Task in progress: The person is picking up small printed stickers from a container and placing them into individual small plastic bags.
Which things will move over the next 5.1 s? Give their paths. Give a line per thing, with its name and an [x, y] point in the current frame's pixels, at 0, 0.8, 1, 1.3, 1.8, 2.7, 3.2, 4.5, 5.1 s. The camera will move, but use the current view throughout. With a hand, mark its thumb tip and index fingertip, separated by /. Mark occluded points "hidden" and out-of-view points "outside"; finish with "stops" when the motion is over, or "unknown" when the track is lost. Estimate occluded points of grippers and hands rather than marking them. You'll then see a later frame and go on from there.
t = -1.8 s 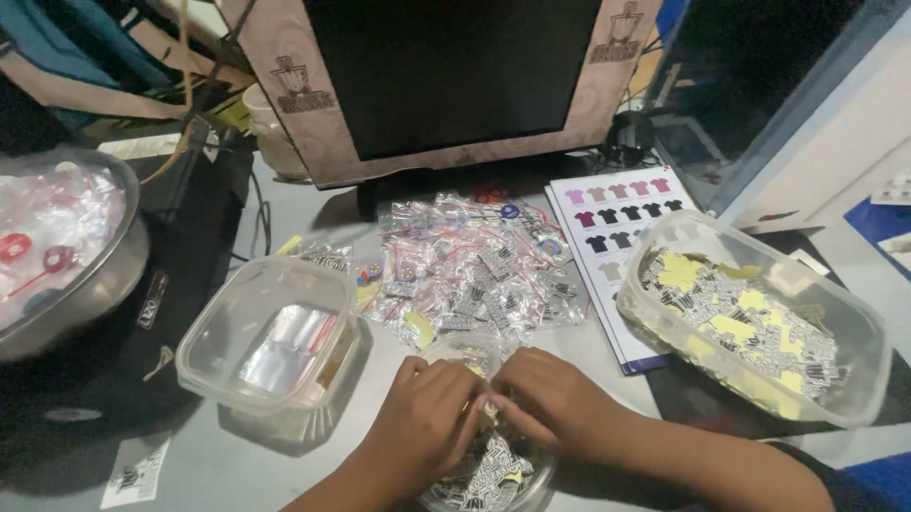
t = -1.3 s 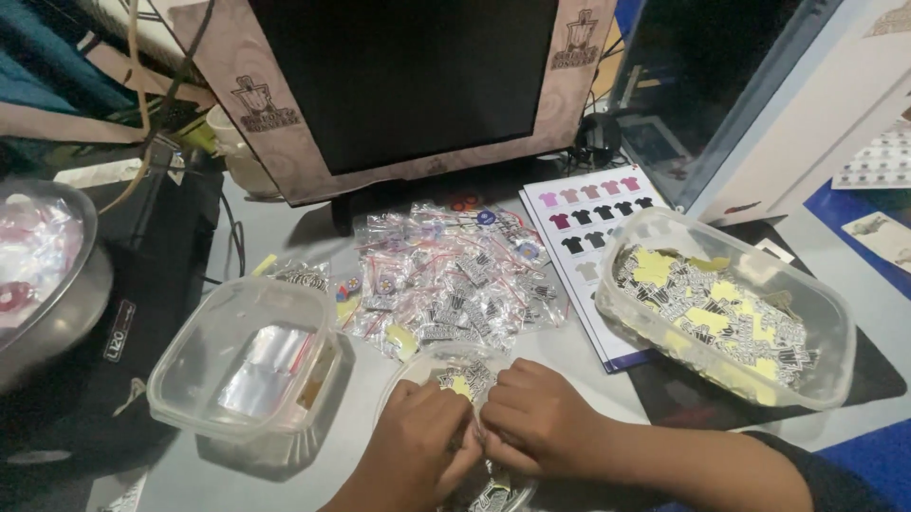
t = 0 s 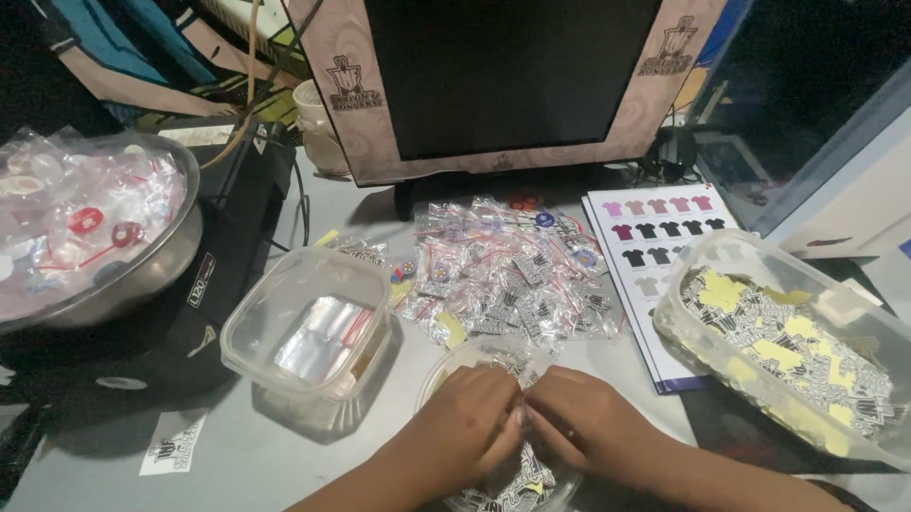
small clear zip bag with red seal: [521, 410] [522, 417] [523, 420] [522, 410] [510, 391] [515, 393] [515, 402] [510, 363] [508, 371]
left hand: [519, 416]/[507, 415] [516, 426]/[496, 435] [519, 424]/[495, 440] [521, 418]/[498, 428] [510, 395]/[521, 362] [521, 409]/[498, 407] [508, 406]/[495, 409] [479, 338]/[483, 305] [499, 369]/[478, 307]
right hand: [525, 417]/[531, 417] [527, 416]/[544, 430] [527, 415]/[541, 424] [525, 415]/[529, 412] [529, 394]/[520, 399] [520, 411]/[530, 409] [515, 401]/[533, 414] [531, 363]/[528, 398] [541, 359]/[532, 362]

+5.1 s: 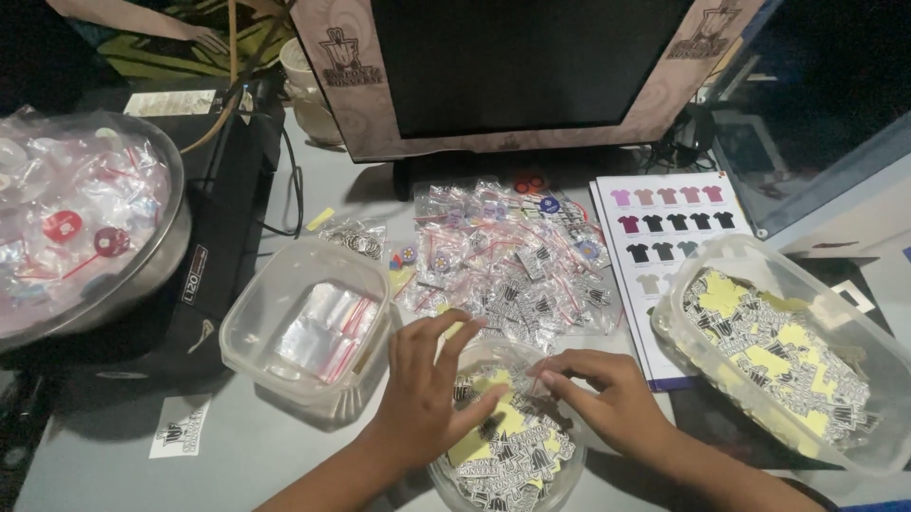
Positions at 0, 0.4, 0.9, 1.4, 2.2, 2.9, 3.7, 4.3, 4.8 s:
left hand: [503, 390]/[485, 330] [523, 402]/[510, 367] [524, 403]/[507, 369] [520, 416]/[511, 376] [501, 389]/[502, 350] [530, 425]/[504, 351] [526, 421]/[505, 356] [503, 427]/[498, 409] [492, 392]/[500, 405]
right hand: [544, 378]/[534, 377] [527, 397]/[518, 379] [524, 411]/[510, 395] [524, 426]/[521, 394] [532, 397]/[528, 385] [545, 397]/[531, 388] [536, 410]/[521, 392] [527, 409]/[518, 402] [542, 422]/[528, 391]

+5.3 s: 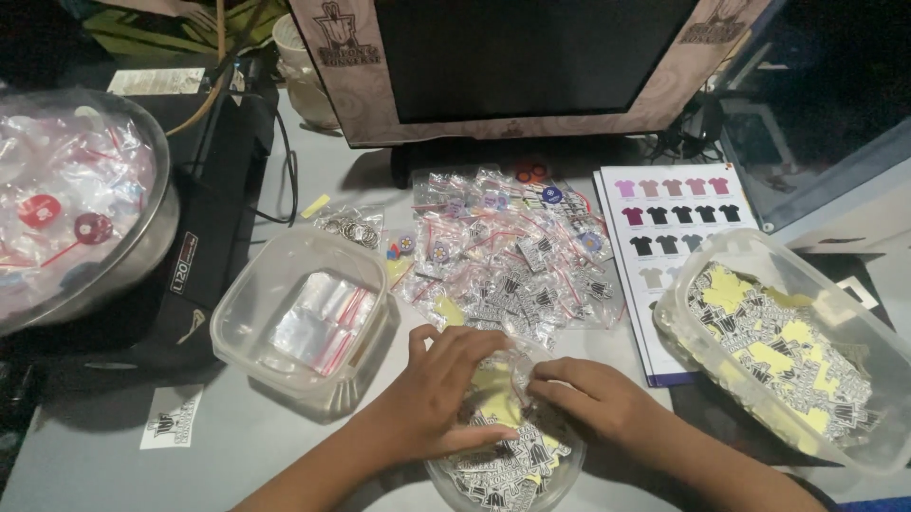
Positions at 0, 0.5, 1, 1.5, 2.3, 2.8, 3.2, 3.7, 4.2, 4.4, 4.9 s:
small clear zip bag with red seal: [503, 383] [499, 386] [499, 373] [498, 367] [497, 390] [491, 382] [501, 375] [504, 390] [497, 382] [495, 379] [481, 373]
left hand: [513, 439]/[505, 348] [516, 409]/[501, 363] [488, 366]/[480, 367] [487, 363]/[479, 343] [516, 404]/[496, 364] [500, 394]/[500, 362] [486, 370]/[489, 373] [516, 422]/[500, 356] [511, 405]/[498, 355] [510, 406]/[501, 356] [504, 401]/[499, 346]
right hand: [547, 415]/[535, 385] [533, 413]/[524, 384] [535, 381]/[526, 379] [537, 378]/[531, 376] [516, 414]/[505, 390] [522, 397]/[519, 382] [530, 396]/[527, 384] [521, 413]/[514, 393] [545, 372]/[535, 359] [529, 416]/[552, 388] [544, 386]/[546, 382]

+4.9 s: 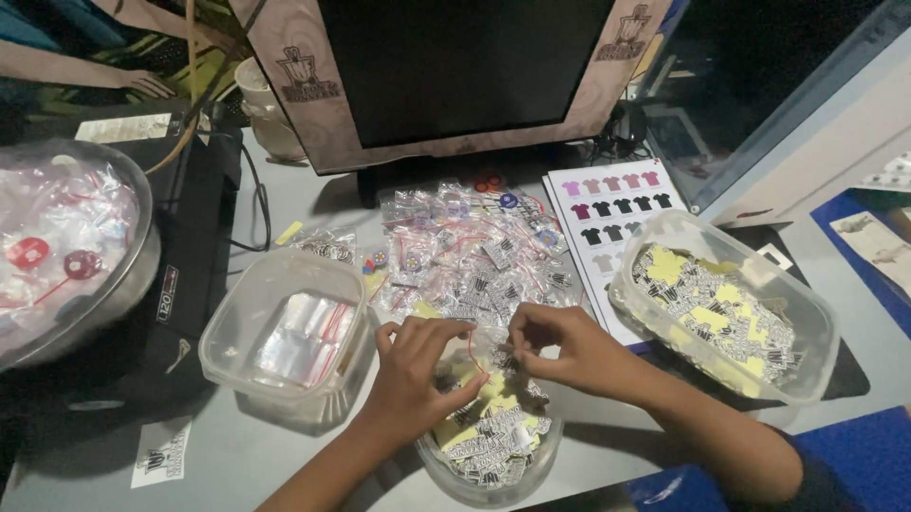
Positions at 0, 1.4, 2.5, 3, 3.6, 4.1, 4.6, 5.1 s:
small clear zip bag with red seal: [461, 358] [469, 349] [473, 350] [473, 352] [487, 366] [482, 369] [468, 362] [446, 347]
black-and-white printed sticker: [508, 356] [496, 343] [490, 350] [482, 349] hidden hidden [464, 362] [435, 348]
left hand: [484, 381]/[474, 333] [484, 372]/[474, 327] [488, 365]/[471, 333] [490, 369]/[470, 333] [497, 379]/[492, 345] [501, 388]/[487, 346] [483, 375]/[474, 342] [470, 356]/[455, 318]
right hand: [517, 360]/[518, 356] [492, 356]/[494, 340] [494, 357]/[504, 354] [482, 351]/[487, 352] [486, 372]/[491, 364] [483, 372]/[495, 364] [493, 353]/[476, 346] [479, 391]/[494, 400]

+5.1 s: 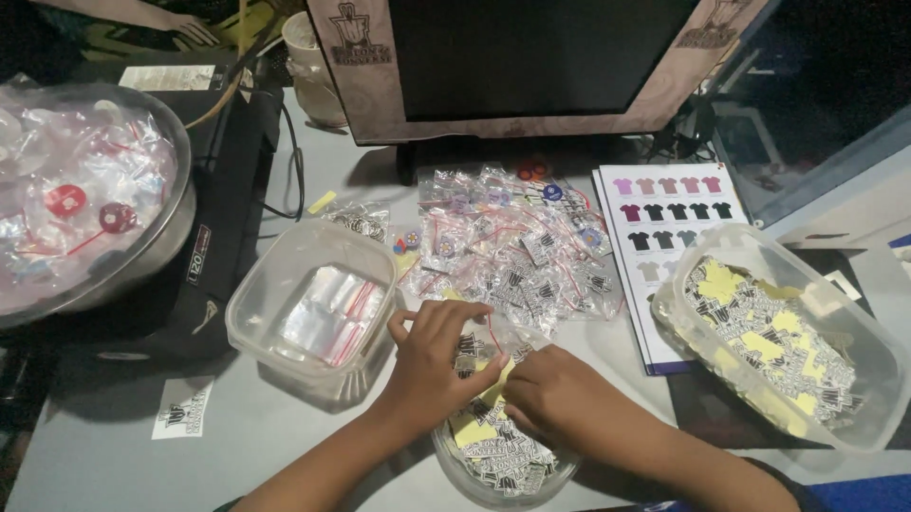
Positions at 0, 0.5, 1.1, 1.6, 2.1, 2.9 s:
small clear zip bag with red seal: [480, 346] [482, 344] [491, 345] [501, 350] [507, 355] [512, 361]
black-and-white printed sticker: hidden [536, 319] [517, 338] [511, 347] [510, 353] [515, 360]
left hand: [504, 359]/[492, 317] [506, 364]/[496, 318] [509, 365]/[499, 319] [515, 372]/[507, 330] [518, 375]/[512, 333] [525, 384]/[523, 333]
right hand: [508, 395]/[523, 407] [553, 325]/[551, 322] [528, 344]/[527, 338] [522, 342]/[518, 340] [519, 351]/[523, 353] [514, 354]/[514, 352]

